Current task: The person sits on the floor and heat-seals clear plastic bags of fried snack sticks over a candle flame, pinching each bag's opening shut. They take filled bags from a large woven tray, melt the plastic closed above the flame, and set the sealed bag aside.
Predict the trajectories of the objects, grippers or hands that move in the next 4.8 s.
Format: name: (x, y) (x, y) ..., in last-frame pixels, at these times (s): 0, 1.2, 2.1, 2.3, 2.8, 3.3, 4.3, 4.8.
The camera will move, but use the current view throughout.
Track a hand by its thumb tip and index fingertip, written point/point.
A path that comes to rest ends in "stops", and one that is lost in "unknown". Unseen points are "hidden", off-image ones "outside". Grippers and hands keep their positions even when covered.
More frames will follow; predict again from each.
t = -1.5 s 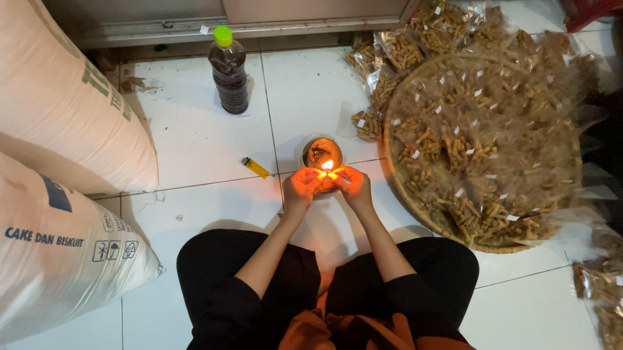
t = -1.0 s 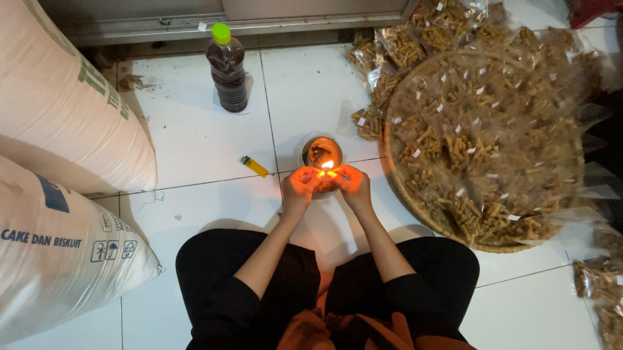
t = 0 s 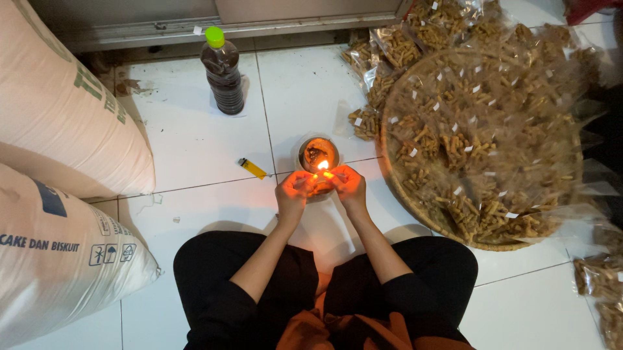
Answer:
clear plastic bag of fried snack sticks: (320, 186) (317, 188) (311, 191) (309, 193) (307, 192) (306, 195) (327, 192) (329, 192)
left hand: (313, 177)/(311, 178) (308, 183)/(308, 181) (298, 185)/(299, 182) (293, 180)/(297, 182) (291, 182)/(294, 182) (288, 186)/(293, 186) (320, 181)/(318, 177) (320, 177)/(316, 177)
right hand: (328, 173)/(329, 175) (328, 172)/(327, 173) (328, 174)/(324, 176) (326, 173)/(323, 174) (327, 175)/(321, 176) (326, 178)/(320, 181) (341, 181)/(338, 180) (344, 176)/(340, 177)

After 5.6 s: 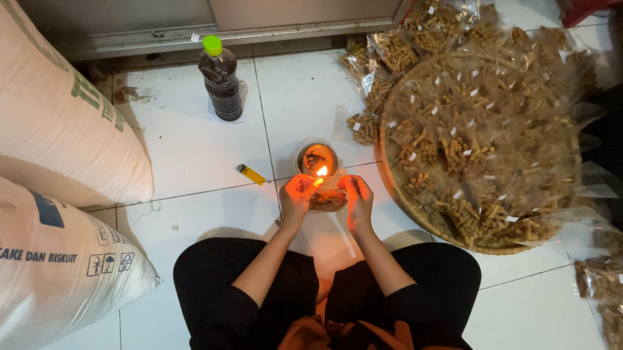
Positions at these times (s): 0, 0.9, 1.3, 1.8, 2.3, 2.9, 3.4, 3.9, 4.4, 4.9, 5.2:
clear plastic bag of fried snack sticks: (328, 197) (329, 197) (329, 196) (330, 195) (331, 194) (331, 193) (330, 195) (356, 219) (393, 133) (441, 24) (441, 24)
clear plastic bag of fried snack sticks: (463, 215) (463, 215) (463, 215) (463, 215) (463, 215) (463, 215) (463, 215) (463, 215) (463, 215) (458, 206) (396, 208)
left hand: (318, 181)/(315, 183) (318, 183)/(317, 182) (318, 182)/(317, 181) (316, 182)/(317, 181) (317, 182)/(319, 180) (318, 180)/(319, 179) (327, 193)/(328, 189) (336, 201)/(332, 188) (343, 211)/(341, 204) (342, 209)/(341, 205) (348, 230)/(347, 196)
right hand: (348, 180)/(342, 182) (354, 179)/(348, 185) (356, 177)/(350, 182) (357, 177)/(349, 180) (359, 176)/(352, 179) (361, 174)/(354, 179) (331, 189)/(337, 184) (379, 201)/(379, 202) (468, 105)/(468, 106) (465, 190)/(466, 186) (417, 219)/(414, 211)

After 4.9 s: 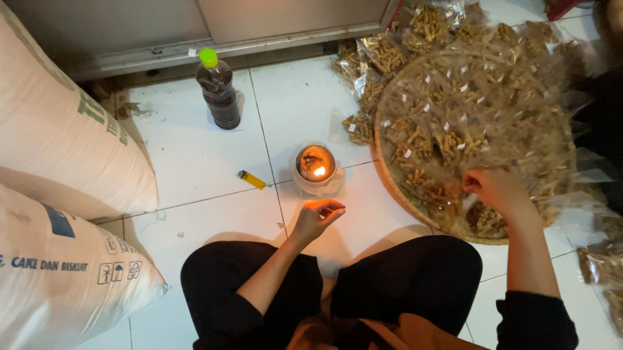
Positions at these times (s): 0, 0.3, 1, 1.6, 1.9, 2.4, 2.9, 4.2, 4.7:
clear plastic bag of fried snack sticks: (458, 201) (395, 204) (347, 219) (339, 214) (335, 218) (328, 215) (322, 219) (319, 198) (320, 196)
left hand: (343, 210)/(342, 207) (350, 231)/(347, 197) (351, 239)/(344, 199) (342, 227)/(332, 203) (337, 217)/(325, 199) (328, 208)/(320, 197) (314, 197)/(319, 195) (317, 191)/(307, 181) (315, 183)/(314, 183)
right hand: (464, 186)/(465, 182) (417, 216)/(414, 208) (357, 251)/(348, 224) (348, 226)/(342, 203) (345, 215)/(340, 202) (344, 198)/(338, 192) (347, 184)/(335, 189) (330, 187)/(328, 185) (326, 185)/(330, 184)

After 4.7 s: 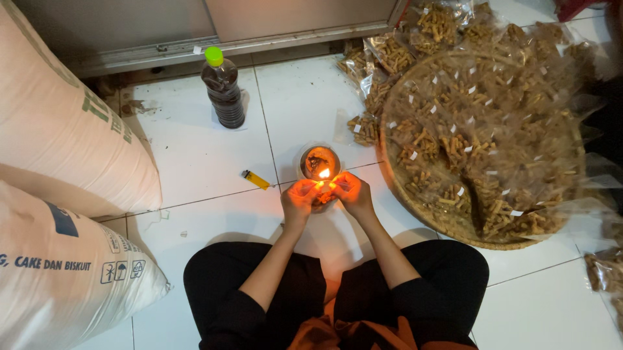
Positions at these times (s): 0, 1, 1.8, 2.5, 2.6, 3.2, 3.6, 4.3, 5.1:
clear plastic bag of fried snack sticks: (324, 195) (320, 195) (316, 197) (313, 199) (312, 199) (309, 202) (309, 204) (323, 205) (329, 198)
left hand: (319, 183)/(317, 182) (315, 185)/(315, 185) (309, 191)/(307, 188) (304, 192)/(302, 191) (302, 193)/(301, 190) (297, 193)/(295, 193) (295, 195)/(294, 194) (315, 198)/(314, 193) (316, 189)/(316, 189)
right hand: (330, 184)/(333, 183) (329, 181)/(330, 183) (328, 184)/(321, 183) (326, 181)/(317, 183) (325, 181)/(317, 183) (323, 182)/(313, 188) (323, 186)/(315, 187) (357, 187)/(358, 185) (338, 184)/(337, 187)

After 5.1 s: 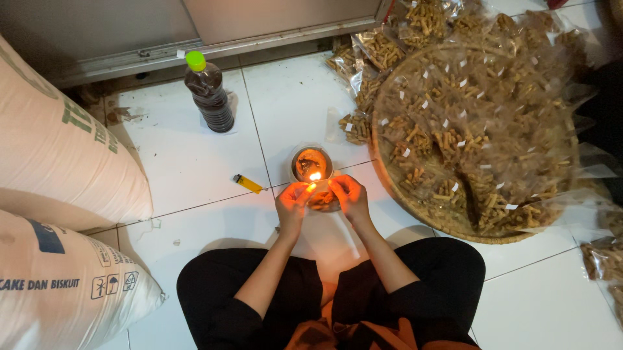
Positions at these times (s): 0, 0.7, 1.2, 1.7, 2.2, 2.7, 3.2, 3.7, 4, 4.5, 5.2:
clear plastic bag of fried snack sticks: (323, 197) (325, 198) (327, 199) (327, 198) (329, 198) (328, 197) (329, 197) (330, 205) (342, 221) (424, 24) (424, 24)
left hand: (309, 189)/(309, 188) (312, 187)/(313, 188) (313, 187)/(315, 186) (313, 186)/(315, 185) (315, 189)/(317, 188) (314, 187)/(314, 188) (315, 186)/(315, 186) (327, 201)/(326, 196) (332, 201)/(331, 198) (348, 229)/(348, 215) (347, 230)/(346, 217)
right hand: (332, 183)/(330, 186) (339, 181)/(335, 184) (347, 179)/(340, 185) (351, 178)/(342, 184) (356, 180)/(352, 176) (356, 180)/(359, 173) (357, 178)/(361, 171) (340, 198)/(343, 195) (374, 214)/(373, 212) (470, 79)/(478, 68) (444, 166)/(443, 163)

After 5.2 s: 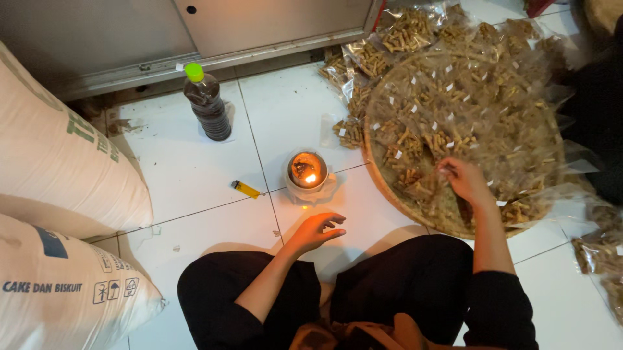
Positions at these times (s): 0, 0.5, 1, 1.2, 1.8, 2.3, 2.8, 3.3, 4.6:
clear plastic bag of fried snack sticks: (438, 185) (343, 235) (333, 213) (330, 212) (327, 222) (323, 219) (327, 219) (315, 212) (318, 208)
left hand: (344, 233)/(343, 221) (345, 253)/(348, 218) (336, 229)/(324, 199) (335, 227)/(323, 200) (328, 219)/(323, 205) (305, 207)/(317, 207) (305, 202)/(308, 200) (288, 195)/(297, 197) (312, 194)/(312, 192)
right hand: (436, 167)/(435, 163) (354, 187)/(352, 183) (337, 232)/(332, 199) (339, 231)/(335, 202) (330, 235)/(328, 205) (335, 208)/(333, 209) (344, 197)/(336, 200) (344, 192)/(334, 191) (328, 192)/(330, 188)

